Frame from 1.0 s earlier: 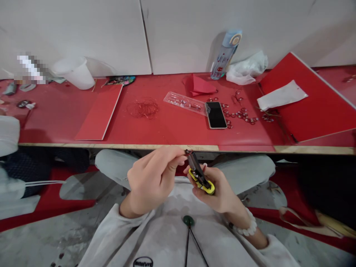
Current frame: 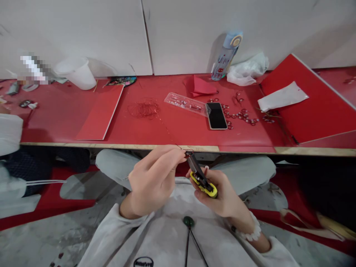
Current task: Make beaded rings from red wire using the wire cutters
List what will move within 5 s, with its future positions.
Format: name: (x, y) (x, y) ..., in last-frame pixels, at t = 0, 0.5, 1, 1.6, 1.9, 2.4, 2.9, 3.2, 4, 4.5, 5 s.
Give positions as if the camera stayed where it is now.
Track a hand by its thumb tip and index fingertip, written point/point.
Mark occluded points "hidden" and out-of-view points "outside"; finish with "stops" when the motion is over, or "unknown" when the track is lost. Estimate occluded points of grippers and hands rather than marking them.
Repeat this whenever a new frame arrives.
yellow and black wire cutters: (201, 177) (203, 179) (207, 181) (205, 181) (205, 180) (205, 179) (207, 178) (206, 176) (214, 171) (186, 127) (189, 125)
red wire ring with pale bead: (185, 152) (182, 149) (181, 148) (184, 150) (184, 150) (184, 149) (185, 147) (183, 145) (172, 138) (175, 140) (187, 154)
left hand: (175, 156)/(185, 160) (175, 155)/(187, 161) (177, 149)/(185, 153) (176, 157)/(187, 161) (174, 157)/(187, 159) (174, 156)/(187, 158) (173, 154)/(186, 158) (171, 152)/(186, 156) (166, 146)/(173, 144) (176, 138)/(170, 142) (183, 152)/(178, 153)
right hand: (198, 193)/(190, 185) (200, 193)/(195, 188) (204, 192)/(203, 191) (199, 196)/(192, 189) (200, 193)/(194, 188) (201, 192)/(195, 187) (204, 190)/(197, 187) (203, 190)/(198, 187) (210, 181)/(201, 164) (184, 122)/(185, 117) (189, 153)/(185, 155)

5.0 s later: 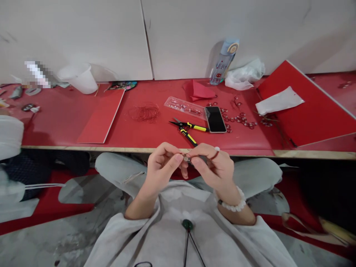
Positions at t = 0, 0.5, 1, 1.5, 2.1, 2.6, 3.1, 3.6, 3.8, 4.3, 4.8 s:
red wire ring with pale bead: (186, 158) (187, 161) (187, 156) (197, 157) (195, 156) (197, 161) (193, 169) (193, 162) (195, 160) (193, 158) (190, 154)
left hand: (183, 156)/(178, 157) (185, 156)/(181, 163) (189, 161)/(192, 165) (194, 165)/(194, 154) (198, 158)/(194, 157) (191, 162)/(199, 165) (195, 169)/(198, 170) (189, 165)/(197, 162) (187, 164)/(199, 160) (186, 163)/(196, 160) (184, 159)/(193, 156)
right hand: (188, 157)/(185, 158) (189, 159)/(192, 170) (205, 154)/(199, 155) (197, 157)/(198, 169) (196, 157)/(198, 167) (197, 146)/(208, 157) (205, 150)/(204, 140) (200, 154)/(200, 157) (205, 142)/(202, 145) (200, 136)/(201, 141) (191, 159)/(191, 154)

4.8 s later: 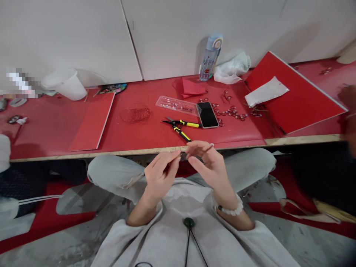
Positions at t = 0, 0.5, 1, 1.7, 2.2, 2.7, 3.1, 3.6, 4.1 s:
red wire ring with pale bead: (181, 152) (179, 150) (185, 155) (186, 162) (180, 160) (185, 165) (187, 168) (190, 167) (188, 165)
left hand: (176, 157)/(185, 154) (174, 150)/(179, 148) (178, 154)/(185, 153) (183, 163)/(187, 163) (180, 162)/(182, 158) (182, 166)/(182, 163) (184, 169)/(187, 168) (187, 168)/(192, 166) (184, 166)/(190, 165)
right hand: (183, 157)/(183, 151) (240, 196)/(235, 195) (186, 154)/(187, 159) (193, 142)/(194, 151) (185, 168)/(187, 178) (195, 157)/(192, 153) (201, 150)/(199, 156) (200, 135)/(198, 141) (193, 138)/(194, 142)

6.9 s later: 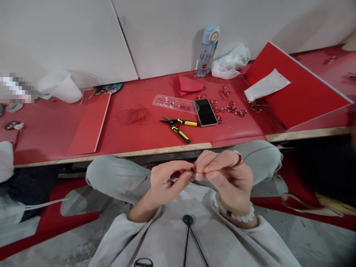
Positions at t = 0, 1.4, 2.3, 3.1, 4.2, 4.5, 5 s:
red wire ring with pale bead: (194, 171) (190, 174) (186, 185) (184, 170) (187, 176) (190, 173) (188, 169)
left hand: (192, 172)/(198, 170) (185, 174)/(188, 174) (180, 178)/(178, 196) (183, 165)/(176, 183) (183, 177)/(186, 183) (187, 177)/(190, 185) (183, 173)/(188, 175)
right hand: (210, 173)/(209, 175) (195, 167)/(193, 179) (188, 189)/(192, 195) (191, 172)/(184, 181) (188, 176)/(185, 179) (191, 174)/(189, 179) (196, 174)/(193, 175)

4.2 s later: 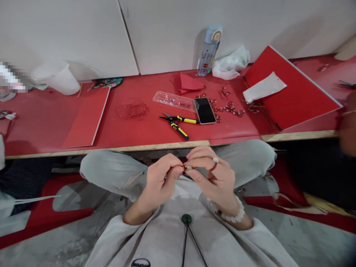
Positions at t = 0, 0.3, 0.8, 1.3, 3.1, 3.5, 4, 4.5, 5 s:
red wire ring with pale bead: (186, 168) (188, 165) (187, 161) (185, 165) (180, 162) (179, 163) (184, 168) (185, 171) (182, 168)
left hand: (182, 168)/(184, 174) (186, 168)/(188, 176) (182, 164)/(187, 167) (187, 165)/(180, 171) (180, 164)/(178, 162) (180, 165)/(177, 165) (183, 169)/(181, 168) (183, 172)/(188, 172) (179, 167)/(179, 173)
right hand: (187, 168)/(184, 170) (190, 166)/(188, 170) (194, 167)/(192, 167) (183, 166)/(188, 173) unknown

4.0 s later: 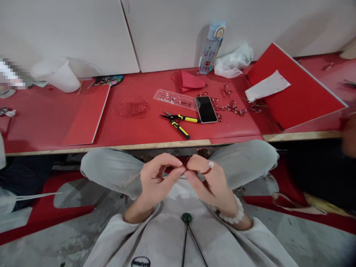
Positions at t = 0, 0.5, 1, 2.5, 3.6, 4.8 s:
red wire ring with pale bead: (185, 168) (186, 171) (183, 167) (166, 157) (169, 159) (169, 148)
left hand: (184, 168)/(182, 167) (184, 172)/(189, 171) (180, 166)/(180, 172) (159, 158)/(166, 171) (165, 159)/(168, 167) (166, 145)/(170, 153)
right hand: (184, 172)/(184, 179) (188, 171)/(189, 184) (197, 159)/(197, 157) (182, 161)/(186, 163) (172, 154)/(175, 159) unknown

